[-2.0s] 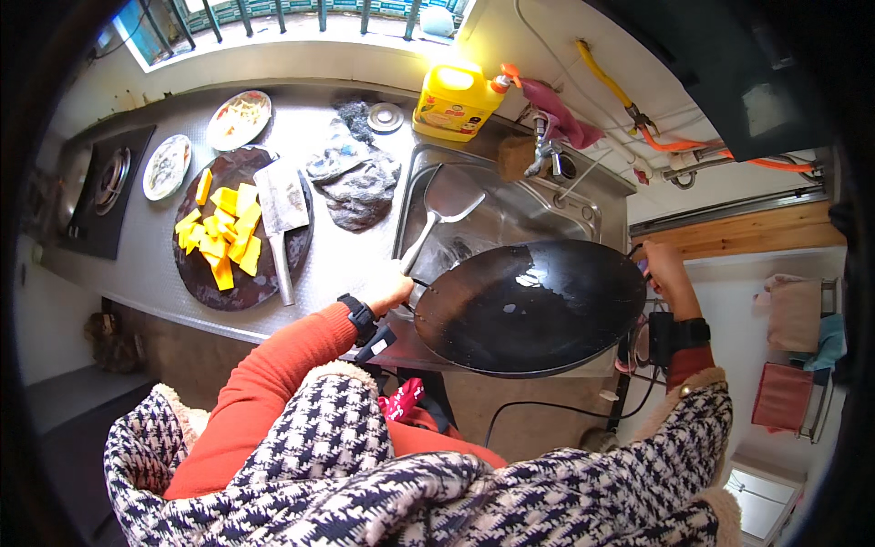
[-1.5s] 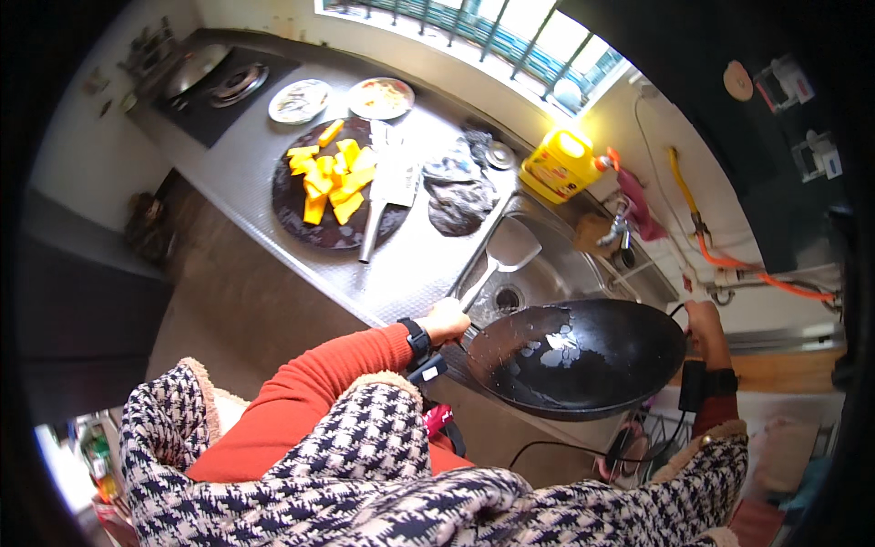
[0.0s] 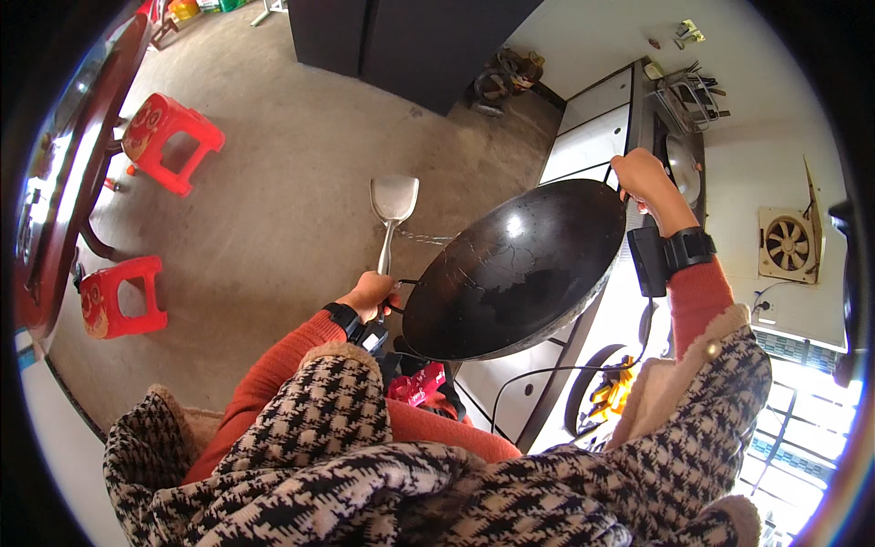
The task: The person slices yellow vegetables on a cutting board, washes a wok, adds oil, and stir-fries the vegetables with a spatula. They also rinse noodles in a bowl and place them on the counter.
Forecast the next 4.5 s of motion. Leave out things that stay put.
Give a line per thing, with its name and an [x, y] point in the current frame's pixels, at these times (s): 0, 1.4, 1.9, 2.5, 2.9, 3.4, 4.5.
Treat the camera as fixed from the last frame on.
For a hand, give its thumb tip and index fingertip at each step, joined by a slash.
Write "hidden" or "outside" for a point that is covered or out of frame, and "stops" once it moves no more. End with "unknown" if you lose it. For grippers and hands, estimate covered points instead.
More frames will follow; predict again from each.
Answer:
black wok: [514, 269] [656, 241] [638, 258] [647, 253] stops
metal spatula: [390, 228] [694, 143] [683, 167] [699, 210] [661, 272] [650, 248] [689, 209]
silver stove knob: hidden hidden [521, 180] [521, 180] [521, 180] [529, 176] [556, 180]
left hand: [396, 284]/[395, 290] [670, 155]/[662, 151] [663, 176]/[657, 173] [695, 252]/[671, 254] [651, 292]/[643, 300] [565, 179]/[560, 171] [516, 215]/[518, 212]
right hand: [622, 165]/[625, 186] [674, 333]/[660, 334] [651, 348]/[642, 347] [689, 278]/[684, 272] [667, 310]/[663, 312] [661, 280]/[654, 277] [688, 257]/[697, 246]

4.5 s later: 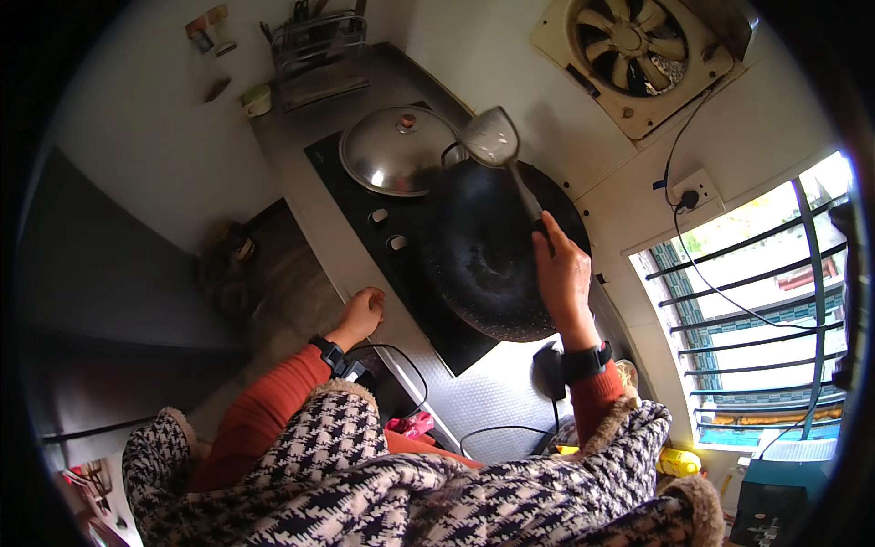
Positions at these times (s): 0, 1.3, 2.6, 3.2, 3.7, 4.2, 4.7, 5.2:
metal spatula: [515, 174] [524, 313] [558, 349] stops
clear plastic wrap: [616, 328] [616, 328] [616, 328] [594, 367] [597, 369] [602, 353] [608, 348] [622, 338]
left hand: [380, 303]/[383, 297] [384, 254]/[377, 248] [372, 221]/[371, 224] [370, 232]/[369, 240] stops
right hand: [537, 239]/[546, 214] [517, 332]/[495, 344] [540, 423]/[533, 422] [575, 363]/[578, 367] [605, 359]/[602, 359] [623, 346]/[624, 343] [645, 335]/[640, 327] [568, 382]/[559, 380]

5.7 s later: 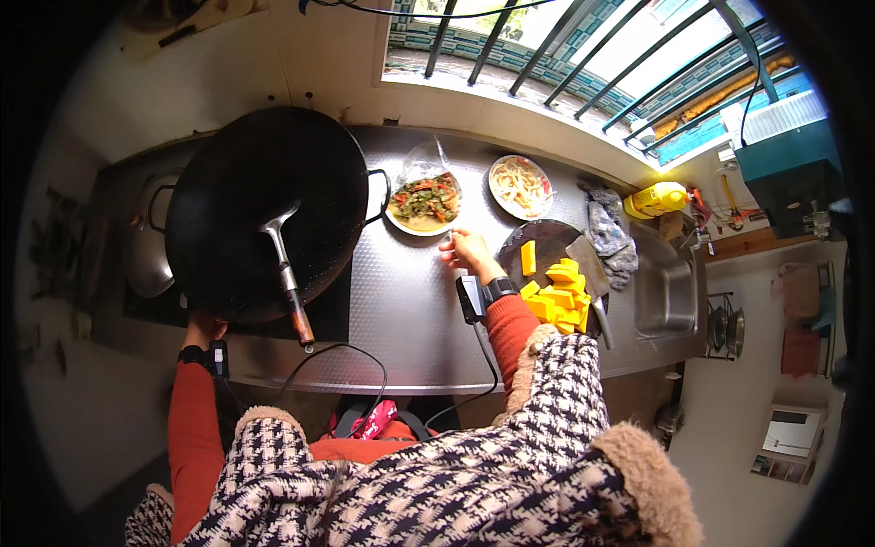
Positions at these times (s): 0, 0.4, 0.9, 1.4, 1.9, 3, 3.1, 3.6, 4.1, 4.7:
red-rimmed noodle bowl: [521, 186] [521, 187] [510, 181] [593, 215] [682, 297] [667, 266] [668, 267] [667, 275] stops
pale noodles: [521, 186] [518, 186] [505, 179] [582, 209] [664, 287] [654, 264] [656, 264] [649, 265] stops
chrome faucet handle: hidden hidden hidden hidden [720, 254] [698, 250] stops
left hand: [215, 305]/[217, 311] [205, 326]/[221, 333] [308, 406]/[322, 411] [434, 326]/[439, 332] [635, 296]/[627, 280] [629, 269]/[625, 262] [631, 269]/[626, 262] [629, 280]/[624, 273] stops
right hand: [458, 231]/[451, 230] [544, 203]/[550, 208] [528, 200]/[528, 201] [603, 220]/[602, 225] [661, 287]/[658, 290] [667, 237]/[664, 236] [660, 243]/[659, 240] [627, 268]/[628, 257] [635, 260]/[631, 250] [630, 265]/[627, 259]

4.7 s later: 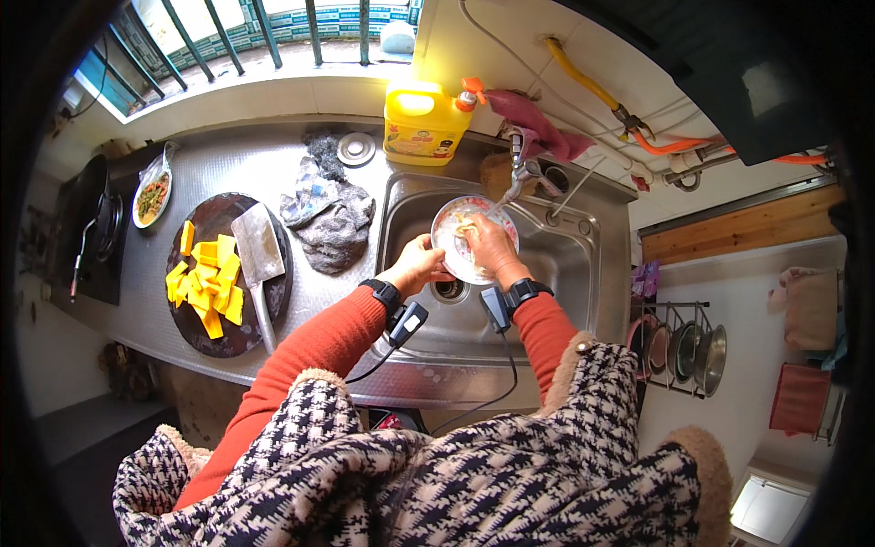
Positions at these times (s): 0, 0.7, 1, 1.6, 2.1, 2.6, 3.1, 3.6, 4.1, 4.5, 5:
red-rimmed noodle bowl: [474, 239] [470, 235] [470, 238] [472, 240] [467, 238] [467, 238] [468, 245] [465, 250] [462, 245] [464, 254] [458, 250]
pale noodles: [466, 230] [470, 235] [466, 231] [471, 238] [461, 239] [464, 243] [450, 240] [455, 256] [449, 241] [445, 248] [450, 253]
left hand: [447, 252]/[447, 240] [441, 251]/[442, 237] [442, 251]/[441, 240] [443, 249]/[445, 240] [439, 248]/[441, 238] [440, 247]/[441, 239] [440, 257]/[441, 247] [436, 260]/[438, 251] [432, 257]/[433, 249] [434, 264]/[435, 255] [428, 259]/[430, 252]
right hand: [467, 229]/[470, 221] [475, 253]/[476, 216] [466, 245]/[469, 225] [480, 235]/[471, 221] [481, 233]/[488, 209] [529, 203]/[537, 188] [441, 254]/[451, 223] [461, 223]/[465, 225] [448, 253]/[453, 222] [437, 256]/[435, 238] [462, 256]/[466, 227]

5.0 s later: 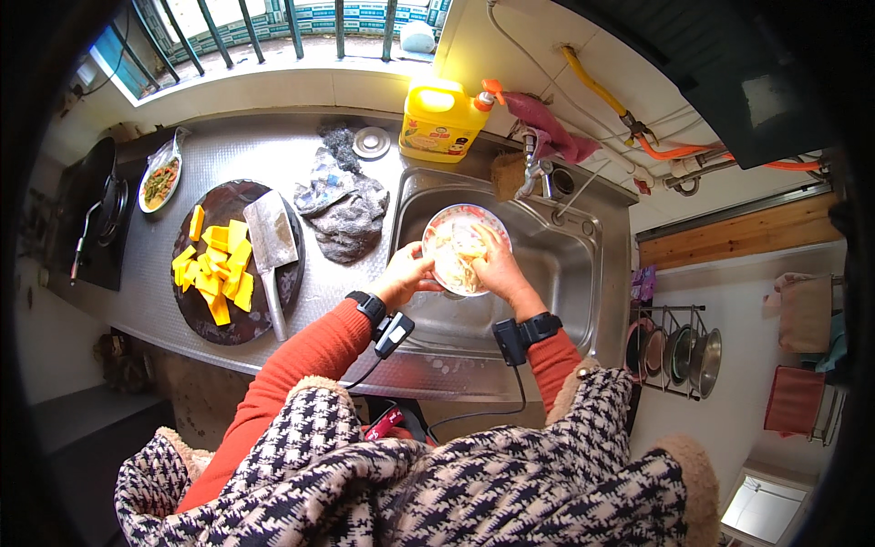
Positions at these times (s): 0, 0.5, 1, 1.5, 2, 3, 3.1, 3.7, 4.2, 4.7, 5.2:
red-rimmed noodle bowl: [466, 249] [467, 250] [455, 249] [450, 252] [432, 246] [248, 242] [214, 246] [158, 250] [163, 244] [157, 258] [157, 258]
pale noodles: [459, 252] [449, 248] [444, 252] [433, 259] [376, 258] [235, 262] [213, 271] [161, 263] [168, 252] [162, 268] [162, 268]
left hand: [439, 257]/[440, 250] [439, 259]/[438, 251] [429, 260]/[428, 252] [426, 262]/[421, 254] [432, 255]/[418, 247] [253, 246]/[265, 228] [225, 251]/[236, 233] [174, 269]/[175, 261] [185, 268]/[185, 262] [153, 305]/[155, 303] [129, 338]/[135, 338]
right hand: [470, 255]/[474, 227] [433, 262]/[437, 238] [443, 259]/[456, 232] [425, 266]/[425, 251] [432, 256]/[422, 245] [277, 244]/[286, 212] [263, 239]/[269, 207] [338, 245]/[348, 231] [331, 238]/[335, 225] [199, 245]/[197, 243] [158, 296]/[155, 295]

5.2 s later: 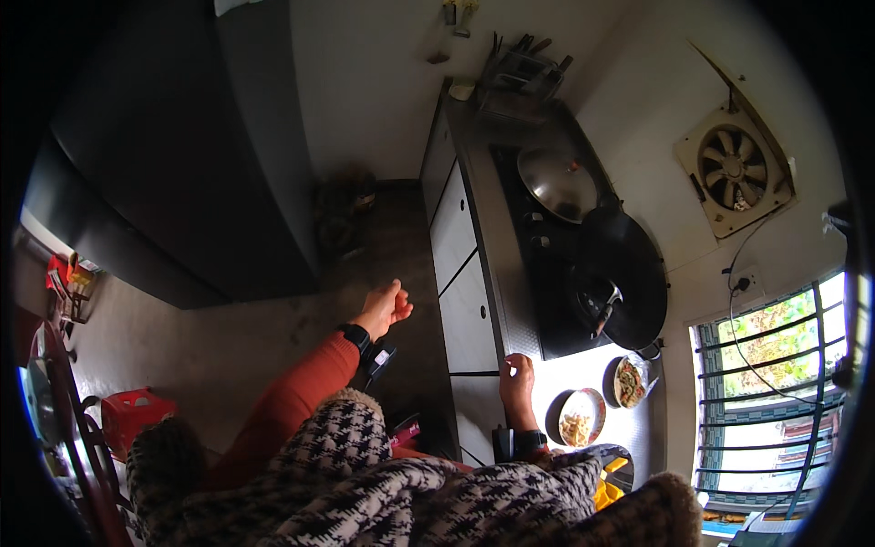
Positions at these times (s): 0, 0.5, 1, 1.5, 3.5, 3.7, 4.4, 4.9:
metal spatula: [608, 306] [608, 306] [608, 306] [608, 306] [608, 306] [608, 306] [608, 306] [635, 381]
white cabinet door: [453, 227] [453, 227] [452, 226] [422, 212] [386, 231] stops
oil bottle with red handle: hidden hidden hidden [465, 240] [377, 301] [370, 308] [395, 332] [451, 301]
left hand: [398, 279]/[404, 293] [445, 225]/[450, 242] [454, 230]/[471, 249] [396, 239]/[387, 238] [378, 302]/[376, 303] [363, 312]/[361, 309] [376, 325]/[373, 323] [425, 295]/[422, 291]
right hand: [508, 365]/[508, 360] [499, 362]/[505, 364] [501, 371]/[507, 379] [510, 379]/[517, 381] [498, 414]/[514, 417] [548, 430]/[550, 439] [720, 353]/[733, 342] [599, 407]/[596, 394]

